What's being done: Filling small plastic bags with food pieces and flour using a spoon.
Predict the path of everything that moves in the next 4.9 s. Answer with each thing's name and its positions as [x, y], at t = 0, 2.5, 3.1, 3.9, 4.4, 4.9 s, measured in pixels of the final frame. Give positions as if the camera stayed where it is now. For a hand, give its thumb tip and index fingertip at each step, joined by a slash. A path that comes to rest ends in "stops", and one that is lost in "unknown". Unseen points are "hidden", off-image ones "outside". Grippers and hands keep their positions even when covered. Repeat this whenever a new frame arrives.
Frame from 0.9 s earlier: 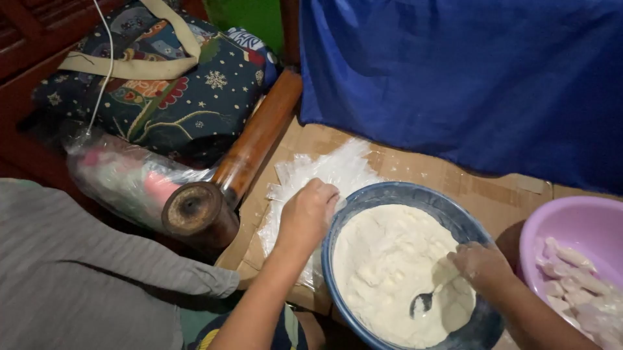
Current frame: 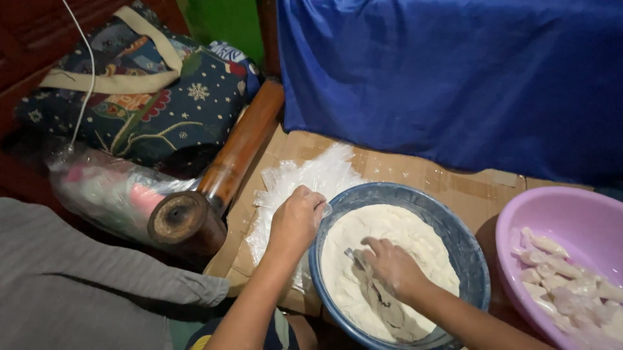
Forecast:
metal spoon: [364, 273] [364, 273] [364, 273] [364, 273] [364, 273] [378, 294]
small clear plastic bag: [324, 210] [319, 196] [295, 193] [296, 198] [296, 199] [301, 200]
left hand: [323, 206]/[321, 206] [324, 195]/[322, 192] [298, 192]/[297, 190] [300, 196]/[300, 193] [300, 197]/[300, 194] [305, 199]/[305, 197]
right hand: [362, 269]/[360, 259] outside [369, 303]/[357, 283] [399, 282]/[395, 276] [374, 284]/[358, 266] [356, 260]/[358, 259]

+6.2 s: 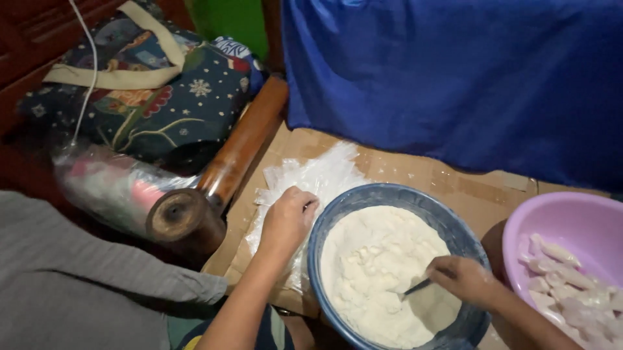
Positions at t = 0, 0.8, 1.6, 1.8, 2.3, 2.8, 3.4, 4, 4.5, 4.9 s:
metal spoon: [420, 286] [432, 262] [418, 245] [424, 231] [428, 265] [435, 244] [433, 237] [424, 237] [420, 241] [417, 254]
small clear plastic bag: [311, 208] [331, 216] [318, 254] [318, 255] [310, 256] [316, 259] [318, 259] [316, 266] [375, 260] [379, 298]
left hand: [316, 205]/[316, 204] [329, 214]/[332, 208] [374, 266]/[387, 247] [369, 266]/[377, 260] [369, 245]/[369, 244] [370, 267]/[389, 243] [371, 253]/[376, 235] [366, 252]/[369, 229] [371, 255]/[376, 229] [386, 277]/[384, 255]
right hand: [434, 272]/[433, 275] [439, 256]/[436, 259] [438, 252]/[430, 251] [457, 235]/[442, 235] [449, 252]/[435, 257] [471, 229]/[453, 233] [473, 221]/[457, 223] [460, 228]/[447, 226] [447, 233]/[435, 233] [428, 244]/[426, 246]

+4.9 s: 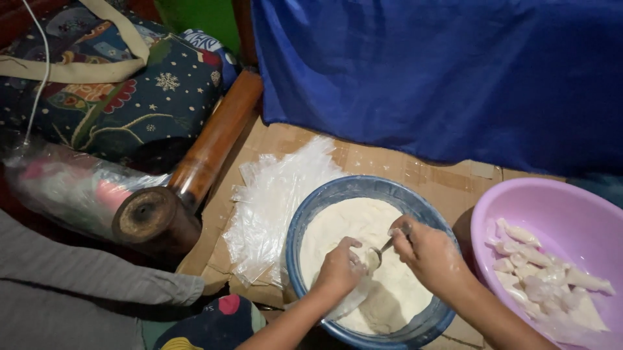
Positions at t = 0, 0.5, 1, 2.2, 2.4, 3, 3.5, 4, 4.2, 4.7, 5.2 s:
metal spoon: [387, 245] [381, 243] [377, 241] [410, 227] [397, 225] [391, 239] [386, 237] [404, 244] [407, 241] [403, 225] [400, 226]
small clear plastic bag: [354, 290] [340, 283] [335, 278] [345, 261] [342, 266] [358, 261] [350, 267] stops
left hand: [361, 269]/[359, 248] [352, 256]/[349, 238] [350, 249]/[347, 231] [350, 244]/[346, 229] [350, 246]/[346, 231] [359, 258]/[354, 245] [352, 254]/[347, 242] [354, 241]/[348, 230] [353, 242]/[347, 231] stops
right hand: [398, 235]/[397, 237] [392, 244]/[390, 241] [390, 239]/[387, 236] [444, 208]/[447, 214] [427, 210]/[421, 215] [403, 226]/[406, 226] [407, 225]/[406, 222] [423, 235]/[419, 242] [435, 228]/[431, 233] [437, 206]/[435, 211] [429, 210]/[428, 218]

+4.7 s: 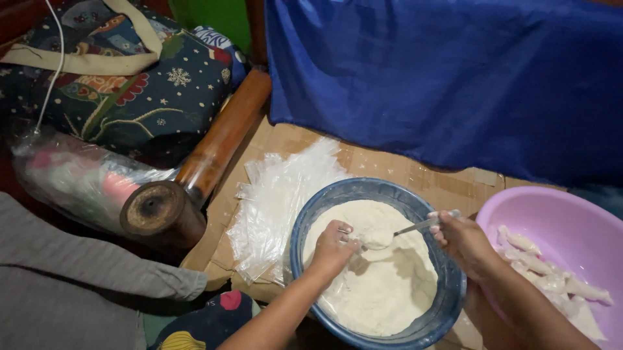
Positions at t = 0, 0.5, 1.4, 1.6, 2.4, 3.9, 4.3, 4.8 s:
metal spoon: [409, 228] [405, 229] [384, 251] [390, 242] [406, 259] [411, 225] [408, 233] [394, 241]
small clear plastic bag: [348, 264] [351, 266] [358, 268] [359, 274] [353, 224] [367, 248] [377, 262] [371, 255]
left hand: [361, 244]/[353, 234] [360, 248]/[354, 236] [360, 265]/[357, 253] [365, 264]/[357, 254] [347, 222]/[343, 210] [368, 245]/[362, 234] [375, 261]/[370, 251] [373, 255]/[367, 246]
right hand: [444, 211]/[440, 216] [436, 215]/[434, 222] [397, 243]/[398, 239] [406, 237]/[405, 232] [423, 246]/[414, 251] [438, 198]/[430, 218] [417, 222]/[426, 220] [410, 230]/[414, 226]

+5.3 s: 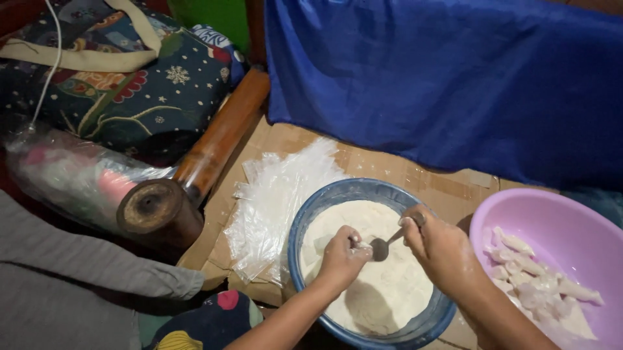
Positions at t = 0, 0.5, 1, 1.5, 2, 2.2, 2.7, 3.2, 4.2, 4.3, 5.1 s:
metal spoon: [394, 237] [395, 240] [409, 259] [413, 252] [416, 214] [421, 210] [417, 215] [412, 226] [396, 250] [396, 250] [416, 212]
small clear plastic bag: [361, 251] [362, 251] [354, 227] [356, 232] [368, 241] [365, 236] [363, 238] [374, 249] [353, 239] stops
left hand: [366, 251]/[360, 243] [370, 251]/[364, 245] [351, 221]/[342, 213] [353, 228]/[347, 219] [362, 239]/[359, 227] [362, 235]/[356, 223] [363, 235]/[355, 225] [374, 251]/[365, 240] [358, 224]/[352, 218] [358, 227]/[351, 221] [365, 229]/[354, 221]
right hand: [409, 224]/[408, 225] [406, 233]/[410, 227] [421, 230]/[425, 250] [434, 232]/[425, 242] [458, 196]/[447, 197] [463, 194]/[451, 194] [455, 197]/[444, 199] [425, 224]/[428, 219] [419, 241]/[409, 242] [417, 241]/[409, 241] [453, 195]/[451, 196]

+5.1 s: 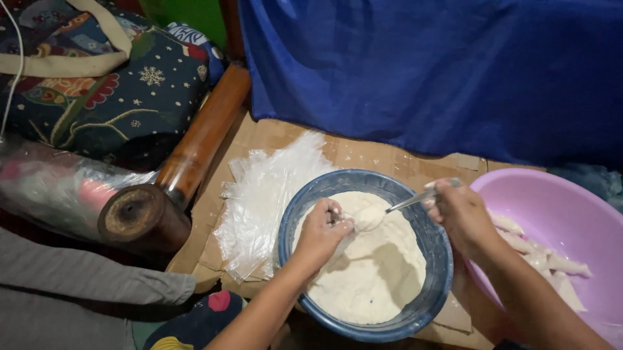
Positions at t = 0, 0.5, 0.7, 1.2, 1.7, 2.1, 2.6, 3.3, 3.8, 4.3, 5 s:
metal spoon: [405, 203] [406, 208] [390, 215] [392, 214] [403, 213] [380, 215] [401, 210] [406, 278] [406, 250] [390, 245] [403, 234]
small clear plastic bag: [346, 235] [353, 246] [348, 245] [344, 241] [339, 244] [336, 242] [338, 242] [348, 239] [343, 238] [337, 230] [338, 228]
left hand: [353, 223]/[342, 215] [352, 235]/[346, 227] [353, 233]/[347, 224] [349, 226]/[348, 220] [343, 225]/[334, 216] [342, 221]/[333, 214] [341, 218]/[329, 208] [350, 240]/[348, 210] [342, 248]/[346, 230] [339, 238]/[342, 231] [355, 237]/[346, 221]
right hand: [441, 184]/[439, 186] [426, 190]/[421, 193] [412, 197]/[406, 200] [417, 194]/[411, 201] [424, 195]/[421, 196] [409, 202]/[398, 205] [422, 197]/[416, 200] [367, 235]/[364, 239] [390, 215]/[382, 215] [399, 218]/[389, 226] [432, 217]/[425, 222]

